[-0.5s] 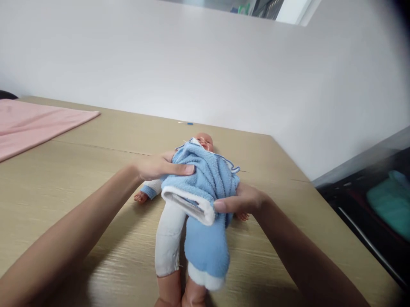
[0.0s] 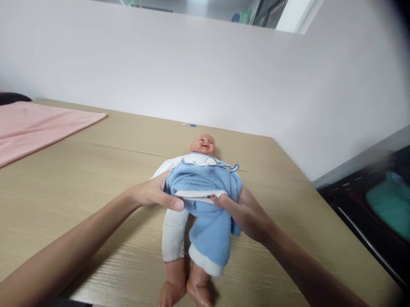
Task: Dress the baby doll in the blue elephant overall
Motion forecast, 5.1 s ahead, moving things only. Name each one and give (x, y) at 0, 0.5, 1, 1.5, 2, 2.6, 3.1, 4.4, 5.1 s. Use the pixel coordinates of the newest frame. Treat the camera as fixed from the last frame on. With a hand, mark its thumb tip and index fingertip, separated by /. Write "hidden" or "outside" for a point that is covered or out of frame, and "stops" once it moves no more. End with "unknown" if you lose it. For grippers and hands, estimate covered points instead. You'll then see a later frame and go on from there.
blue elephant overall: (206, 200) (208, 205) (204, 187) (203, 183) (202, 195) (189, 246) (187, 252) (187, 222) (190, 213)
left hand: (183, 208)/(204, 183) (200, 196)/(203, 189) (198, 180)/(200, 174) (194, 179)/(193, 168) (192, 183)/(193, 169) (170, 233)/(169, 215) (165, 244)/(163, 228) (164, 219)/(170, 209) (167, 220)/(170, 210)
right hand: (208, 189)/(201, 180) (205, 192)/(204, 196) (203, 177)/(201, 174) (207, 178)/(207, 171) (202, 183)/(203, 192) (184, 237)/(196, 240) (182, 241)/(184, 220) (189, 229)/(187, 212) (188, 229)/(187, 204)

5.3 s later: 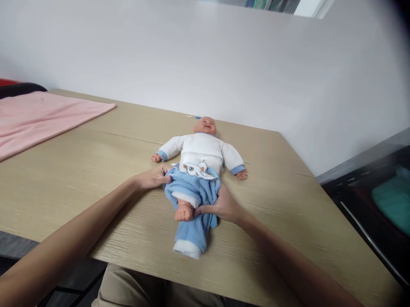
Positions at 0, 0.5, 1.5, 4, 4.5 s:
blue elephant overall: (195, 196) (195, 194) (206, 206) (211, 200) (211, 199)
left hand: (174, 182)/(172, 184) (181, 162)/(176, 170) (220, 186)/(218, 171) (201, 198)/(211, 199) (201, 202)/(217, 201)
right hand: (192, 213)/(192, 181) (195, 196)/(199, 175) (223, 201)/(214, 194) unknown

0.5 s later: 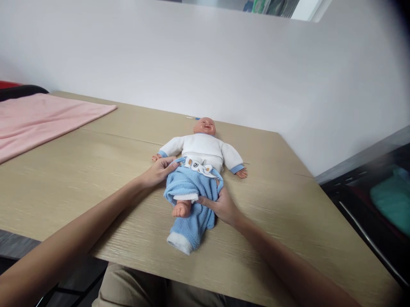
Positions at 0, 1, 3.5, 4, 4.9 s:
blue elephant overall: (194, 194) (204, 206) (210, 200) (209, 199) (216, 212)
left hand: (180, 162)/(175, 170) (218, 186)/(216, 171) (200, 197)/(210, 199) (199, 202)/(216, 200) (212, 209)/(219, 197)
right hand: (193, 196)/(198, 175) (221, 200)/(213, 194) unknown

